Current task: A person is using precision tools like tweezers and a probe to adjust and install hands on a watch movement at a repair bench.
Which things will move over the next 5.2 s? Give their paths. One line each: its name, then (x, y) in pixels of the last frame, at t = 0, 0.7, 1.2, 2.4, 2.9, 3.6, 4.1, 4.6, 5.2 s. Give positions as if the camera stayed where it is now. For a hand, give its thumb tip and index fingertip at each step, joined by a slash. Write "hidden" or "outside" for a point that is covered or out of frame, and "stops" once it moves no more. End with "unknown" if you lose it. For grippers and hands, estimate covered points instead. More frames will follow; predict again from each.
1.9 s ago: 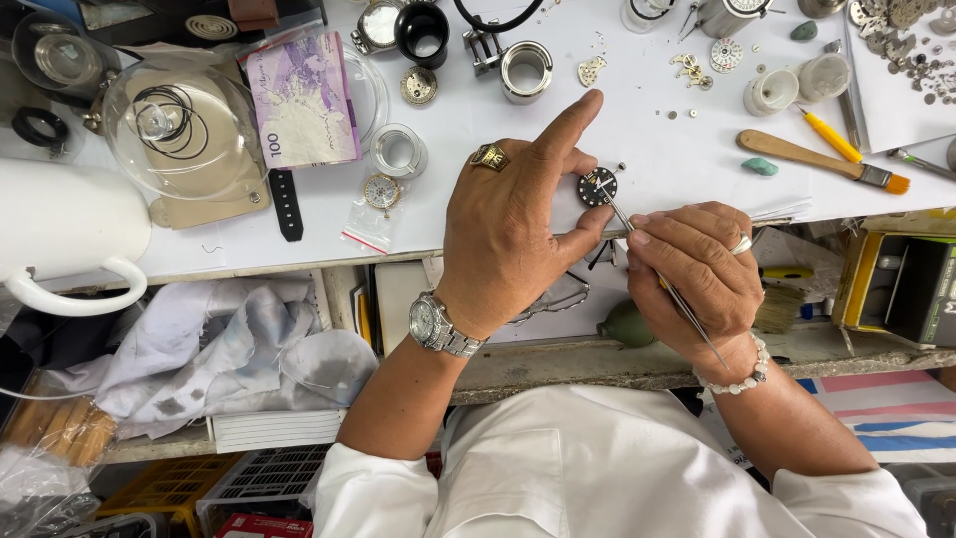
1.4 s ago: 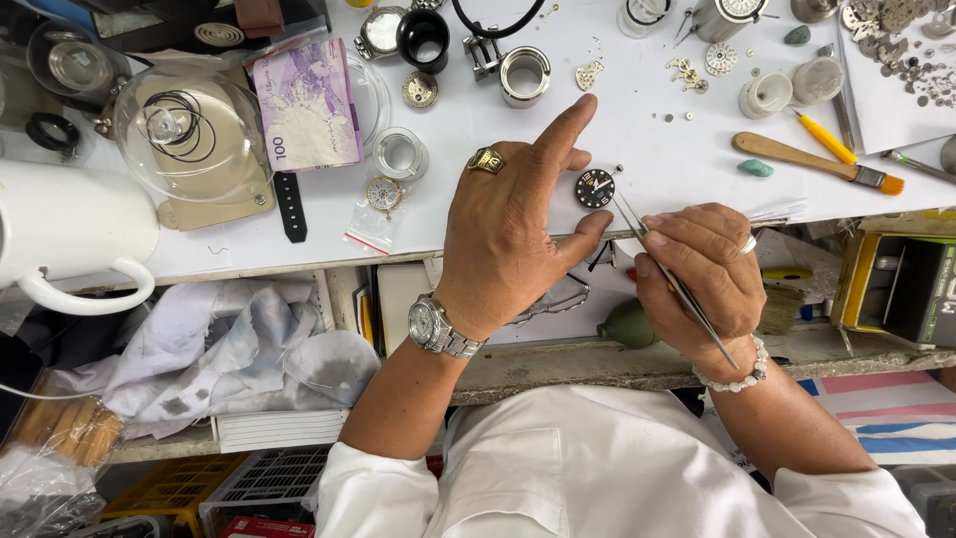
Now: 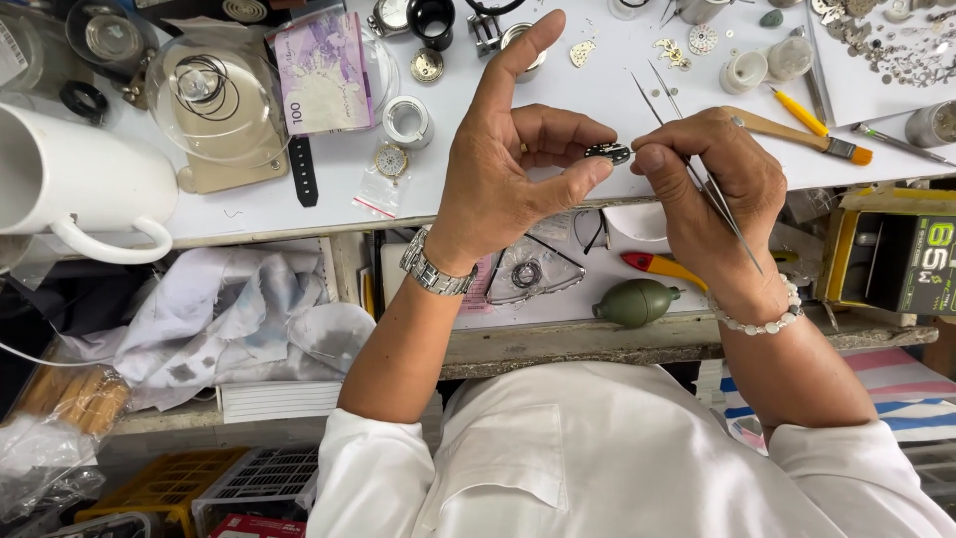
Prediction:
watch movement with black dial: (606, 152) (600, 154) (593, 147) (593, 147) (593, 147) (593, 147) (593, 147) (593, 147) (598, 133)
steel tweezers: (705, 179) (689, 182) (683, 197) (673, 193) (682, 194) (661, 191) (670, 198) (687, 179) (690, 160)
folded purple 100 banknote: (324, 73) (324, 73) (330, 50) hidden hidden outside hidden hidden hidden
left hand: (608, 169)/(554, 26) (605, 176)/(593, 65) (375, 134)/(367, 64) unknown
right hand: (645, 147)/(642, 159) (642, 146)/(642, 149) (642, 145)/(643, 144) (640, 157)/(653, 151) (657, 168)/(651, 159) (631, 140)/(633, 151) (634, 152)/(637, 150) (656, 144)/(653, 141) (636, 148)/(645, 124)

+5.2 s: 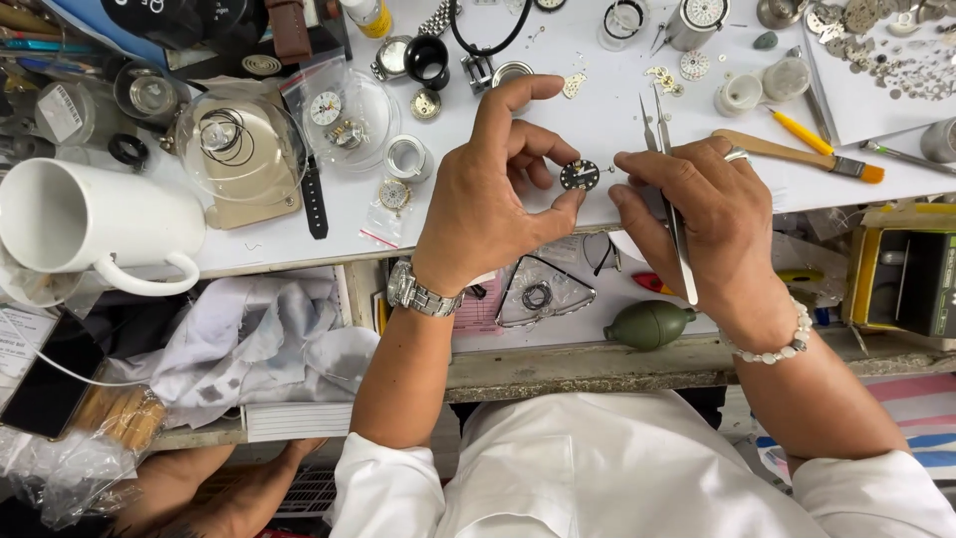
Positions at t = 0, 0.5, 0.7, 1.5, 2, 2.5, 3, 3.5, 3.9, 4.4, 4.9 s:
right hand: (620, 186)/(625, 164) (607, 177)/(610, 170) (608, 176)/(612, 170) (606, 176)/(612, 172) (605, 175)/(611, 171) (602, 180)/(610, 174) (605, 182)/(609, 181) (605, 184)/(608, 184) (598, 189)/(609, 177) (604, 183)/(610, 183) (609, 181)/(611, 185)

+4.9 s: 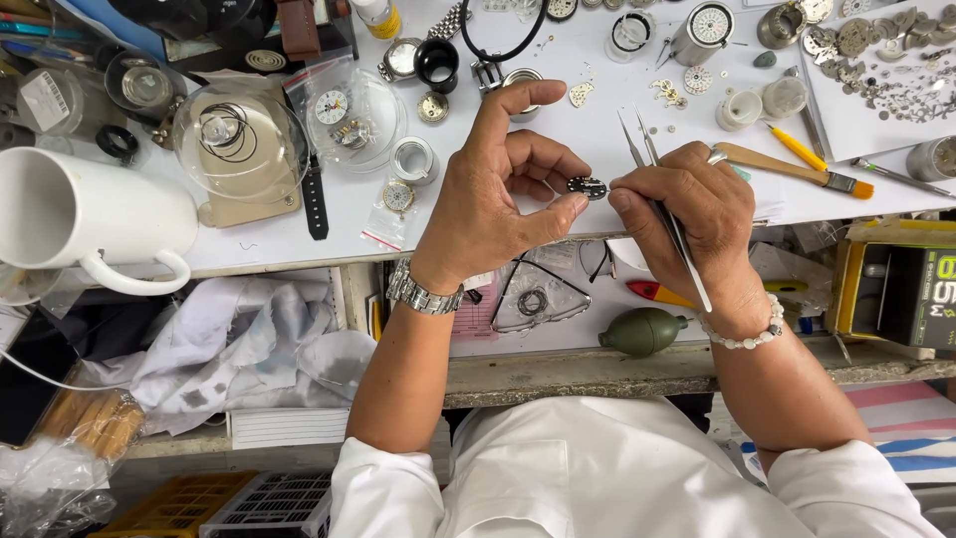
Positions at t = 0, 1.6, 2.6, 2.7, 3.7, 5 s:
watch movement with black dial: (587, 187) (579, 183) (582, 188) (589, 190) (593, 198) (597, 205)
steel tweezers: (666, 214) (694, 311) (691, 276) (716, 233) (677, 199) (682, 209)
left hand: (584, 203)/(558, 98) (580, 193)/(555, 160) (584, 209)/(563, 98) (586, 215)/(576, 111) (590, 215)/(589, 130) (601, 230)/(567, 108)
right hand: (620, 188)/(622, 191) (685, 248)/(668, 228) (639, 263)/(624, 257) (675, 194)/(681, 188) (624, 198)/(632, 172) (625, 200)/(639, 193)

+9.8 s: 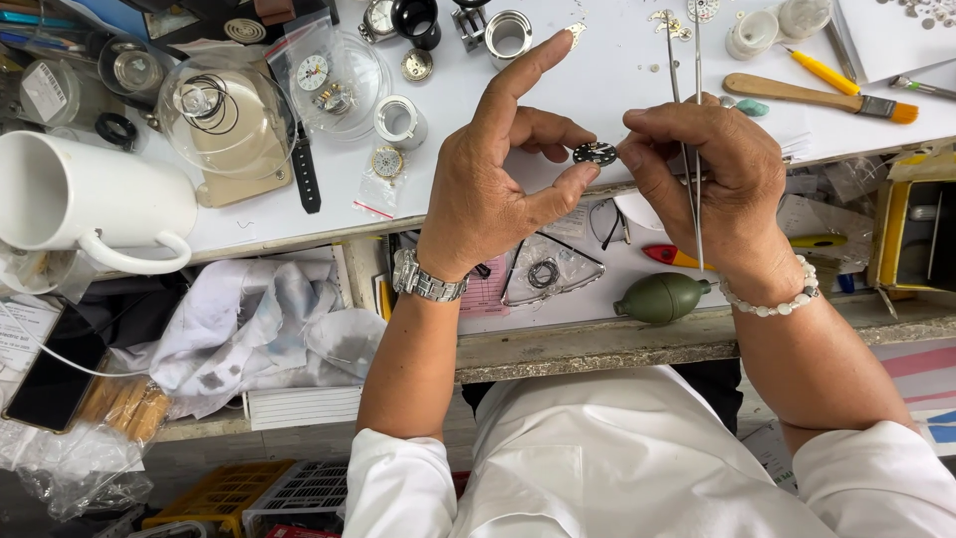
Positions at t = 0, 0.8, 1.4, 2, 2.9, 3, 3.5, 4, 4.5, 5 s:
watch movement with black dial: (595, 154) (595, 153) (596, 154) (578, 134) (579, 128) (578, 128) (579, 127) (585, 145) (581, 155) (579, 153)
steel tweezers: (692, 142) (692, 143) (689, 145) (673, 188) (650, 225) (649, 223) (650, 222) (700, 165) (679, 155) (675, 157)
left hand: (591, 172)/(557, 43) (588, 174)/(559, 46) (592, 184)/(567, 55) (591, 153)/(562, 53) (582, 143)/(563, 46) (582, 143)/(560, 49) (583, 145)/(564, 45) (584, 177)/(553, 41) (577, 180)/(531, 30) (576, 174)/(527, 30)
right hand: (626, 141)/(636, 123) (627, 142)/(635, 125) (628, 142)/(635, 124) (636, 182)/(670, 145) (623, 185)/(621, 185) (623, 187)/(620, 187) (625, 184)/(620, 185) (667, 143)/(660, 124) (619, 136)/(620, 135) (619, 136)/(618, 137)

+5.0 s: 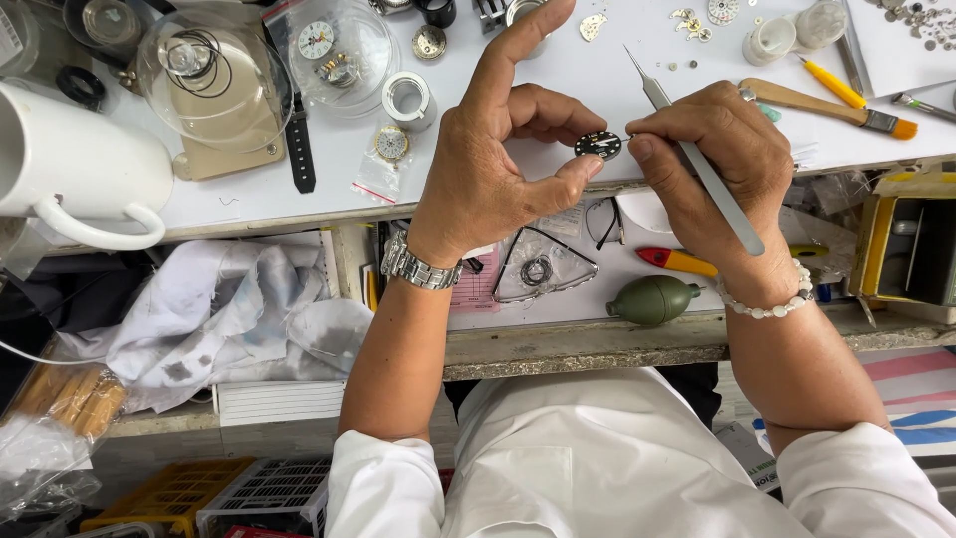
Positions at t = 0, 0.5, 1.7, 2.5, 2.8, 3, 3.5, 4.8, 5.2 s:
left hand: (594, 167)/(558, 10) (596, 166)/(555, 20) (594, 163)/(554, 21) (595, 163)/(551, 35) (592, 164)/(554, 26) (594, 163)/(555, 31) (595, 162)/(552, 39) (603, 182)/(572, 16) (601, 175)/(579, 13)

